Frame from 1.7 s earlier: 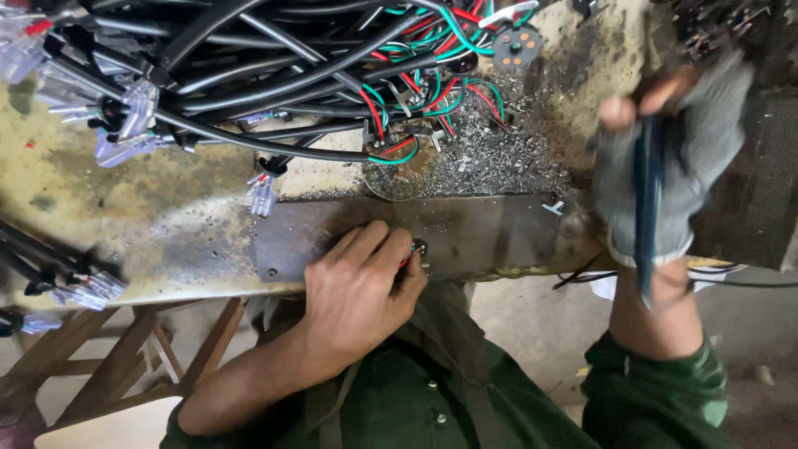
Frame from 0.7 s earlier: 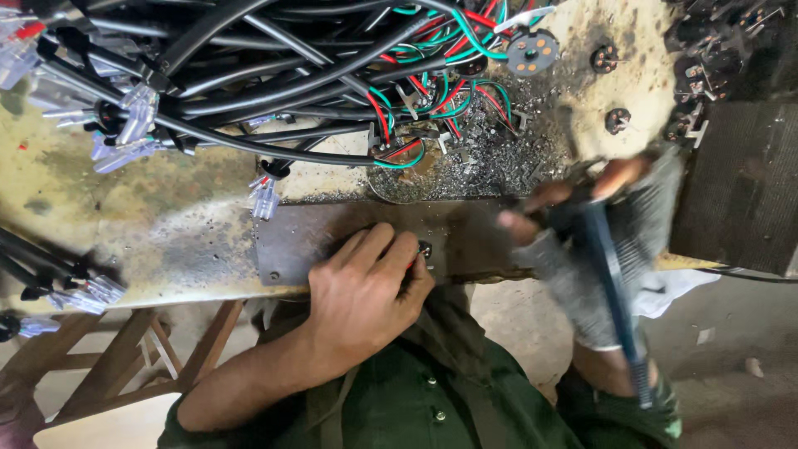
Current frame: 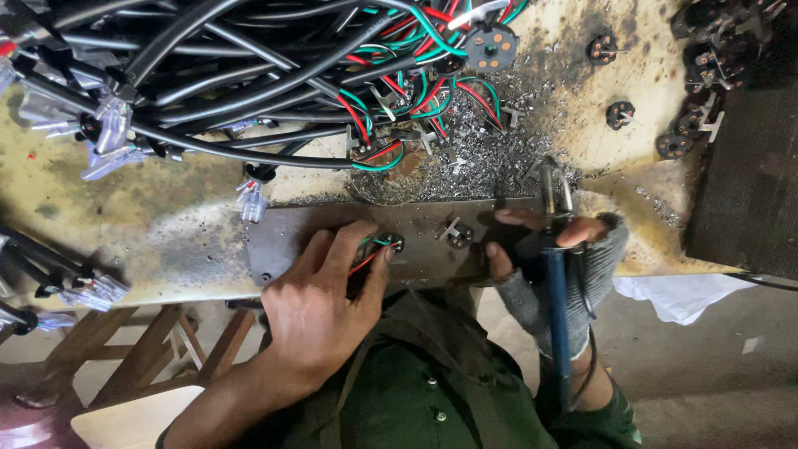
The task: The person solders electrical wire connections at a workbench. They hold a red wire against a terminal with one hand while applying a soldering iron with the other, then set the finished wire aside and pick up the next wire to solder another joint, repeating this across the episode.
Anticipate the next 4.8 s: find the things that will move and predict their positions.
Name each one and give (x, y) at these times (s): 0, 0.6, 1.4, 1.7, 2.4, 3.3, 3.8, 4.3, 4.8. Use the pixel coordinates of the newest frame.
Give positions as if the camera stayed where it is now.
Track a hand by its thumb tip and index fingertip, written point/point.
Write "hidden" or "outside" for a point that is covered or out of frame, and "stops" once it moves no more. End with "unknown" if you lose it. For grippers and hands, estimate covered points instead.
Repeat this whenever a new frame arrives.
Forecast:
blue soldering iron: (556, 281) (546, 277) (503, 275) (508, 281) (525, 280) (524, 282) (522, 300) (490, 302) (490, 336)
black cable with red and green wires: hidden hidden hidden hidden (437, 261) (404, 259) (369, 206) (404, 266) (411, 266)
round black terminal connector: (459, 234) (459, 234) (457, 239) (424, 248) stops
left hand: (384, 250)/(368, 229) (388, 254)/(375, 228) (17, 266)/outside (99, 359)/(48, 345) (427, 275)/(422, 263) (402, 259)/(398, 249) (376, 213)/(365, 205) (417, 264)/(406, 258) (420, 270)/(406, 262)
right hand: (489, 247)/(552, 238) (487, 242)/(552, 236) (449, 247)/(492, 233) (459, 253)/(502, 242) (449, 262)/(506, 241) (446, 258)/(496, 244) (456, 259)/(495, 256) (453, 277)/(485, 265) (476, 302)/(481, 300)

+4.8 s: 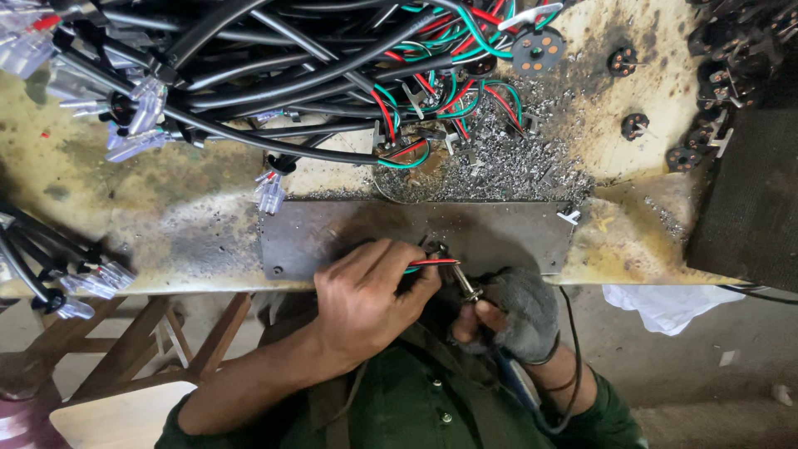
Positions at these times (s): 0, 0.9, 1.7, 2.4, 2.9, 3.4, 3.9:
blue soldering iron: (494, 337) (550, 341) (545, 339) (540, 339) (492, 326) (489, 331) (504, 291)
right hand: (480, 303)/(487, 301) (505, 299)/(514, 303) (506, 298)/(513, 299) (505, 289)/(512, 293) (460, 303)/(482, 288) (467, 308)/(457, 299) (456, 262)/(500, 262)

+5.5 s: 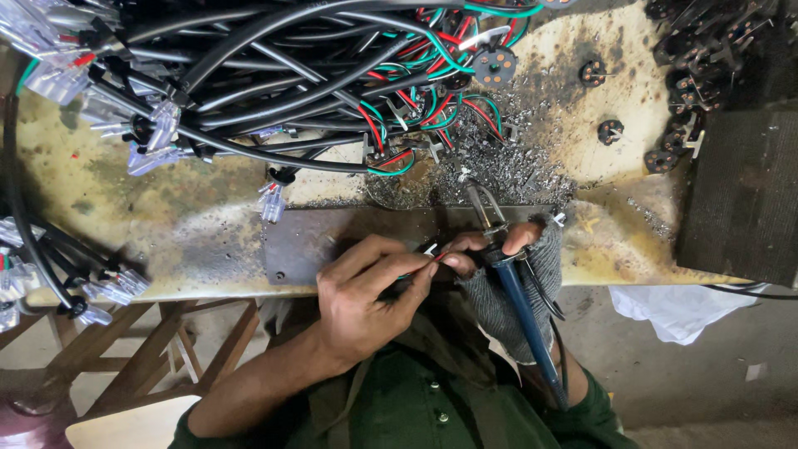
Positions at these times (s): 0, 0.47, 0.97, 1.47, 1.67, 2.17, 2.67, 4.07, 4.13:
blue soldering iron: (512, 287) (504, 287) (499, 298) (467, 306) (467, 305) (476, 315) (476, 320) (510, 351) (499, 352)
black cable with red and green wires: (411, 269) (370, 220) (395, 257) (419, 263) (403, 282) (404, 263) (404, 259) (410, 261) (411, 260)
round black terminal connector: (425, 248) (401, 229) (422, 259) (421, 250) (418, 250) (411, 259) stops
left hand: (428, 264)/(420, 256) (387, 202)/(374, 216) (413, 247)/(400, 254) (417, 268)/(410, 265) (421, 275)/(414, 272) (407, 279)/(396, 278) (406, 270)/(396, 270) (418, 270)/(403, 280) (418, 269)/(403, 280)
right hand: (446, 256)/(496, 242) (443, 257)/(469, 254) (433, 292)/(477, 265) (467, 268)/(457, 274) (465, 271)/(459, 273) (480, 258)/(458, 285) (466, 270)/(458, 294) (486, 313)/(487, 307) (484, 313)/(488, 306)

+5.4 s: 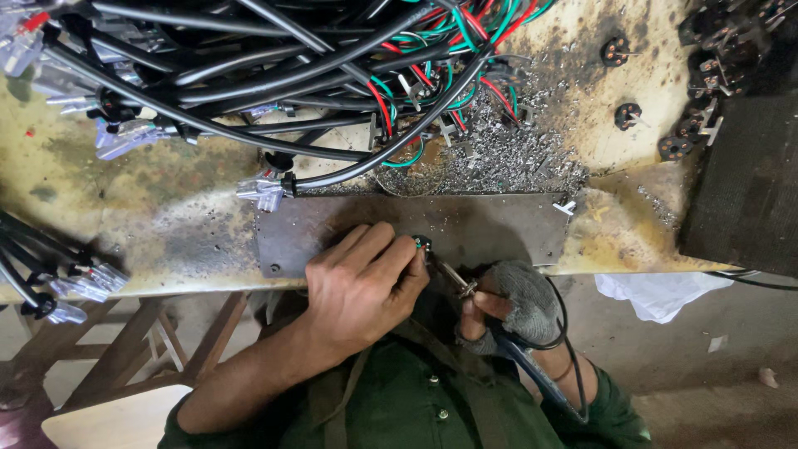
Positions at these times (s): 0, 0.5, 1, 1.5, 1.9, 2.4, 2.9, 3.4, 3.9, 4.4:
blue soldering iron: (499, 331) (498, 322) (657, 135) (542, 296) (489, 293) (531, 288) (513, 288) (504, 287) (505, 280) (500, 287)
black cable with red and green wires: (414, 247) (415, 247) (418, 242) (418, 240) (417, 243) (430, 241) (419, 249) (407, 258) hidden hidden
round black terminal connector: (420, 244) (420, 245) (423, 241) (424, 239) (422, 242) (438, 239) (437, 239) (436, 239) hidden hidden
round black terminal connector: (615, 51) (615, 51) hidden hidden hidden hidden hidden (468, 244) (459, 230) (468, 235)
left hand: (418, 254)/(402, 263) (416, 254)/(401, 265) (417, 248)/(404, 259) (418, 244)/(403, 257) (418, 249)/(403, 258) (434, 249)/(420, 260) (433, 248)/(421, 255) (413, 278)/(378, 235) (107, 192)/(27, 141) outside
right hand: (479, 292)/(489, 292) (480, 290)/(501, 283) (635, 99)/(671, 90) (506, 236)/(538, 236) (512, 255)/(498, 232) (469, 244)/(527, 226) (455, 239)/(501, 237) (450, 242)/(502, 240) (452, 229)/(501, 231) (453, 244)/(493, 238)

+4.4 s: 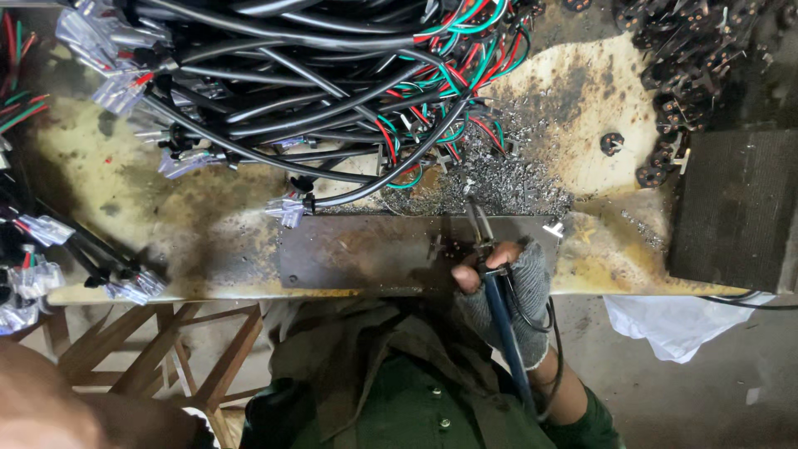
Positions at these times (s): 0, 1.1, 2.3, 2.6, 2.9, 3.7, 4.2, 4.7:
blue soldering iron: (500, 309) (508, 306) (499, 328) (538, 344) (529, 358) (549, 373) (527, 381) (522, 378)
round black terminal connector: (468, 258) hidden (439, 259) stops
left hand: (57, 321)/(16, 315) (414, 278)/(410, 267) (422, 276)/(411, 272) (429, 281)/(422, 268) (434, 275)/(424, 265) (442, 282)/(427, 269) stops
right hand: (456, 269)/(492, 263) (448, 275)/(488, 263) (468, 310)/(498, 272) (500, 303)/(518, 291) (495, 311)/(493, 318) (512, 317)/(518, 323) (505, 329)/(514, 333) (488, 334)/(502, 342)

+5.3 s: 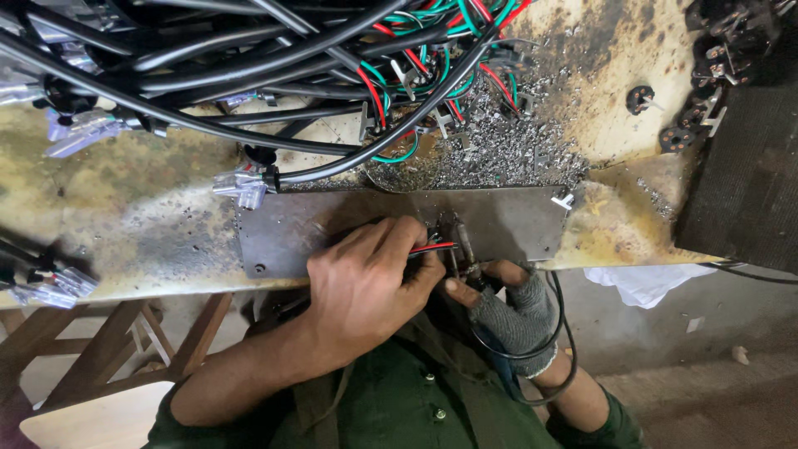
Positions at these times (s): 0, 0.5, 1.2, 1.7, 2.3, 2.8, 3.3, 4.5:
blue soldering iron: (489, 318) (499, 323) (509, 273) (500, 284) (495, 280) (461, 293) (464, 292) (480, 333)
black cable with red and green wires: (425, 248) (425, 253) (430, 239) (424, 243) (369, 202) (394, 235) (380, 259) (398, 251)
round black terminal connector: (436, 234) (436, 234) (436, 225) (431, 228) (411, 212) (410, 235) (401, 238) (413, 239)
left hand: (434, 254)/(415, 246) (434, 260)/(416, 245) (426, 249)/(428, 233) (423, 250)/(419, 240) (394, 183)/(377, 196) (397, 241)/(385, 248) (398, 267)/(392, 261) (413, 254)/(394, 255)
right hand: (453, 295)/(472, 277) (461, 291)/(462, 280) (438, 235)/(491, 225) (442, 245)/(493, 237) (428, 241)/(453, 238) (415, 270)/(448, 249) (456, 249)/(440, 253) (461, 298)/(468, 293)

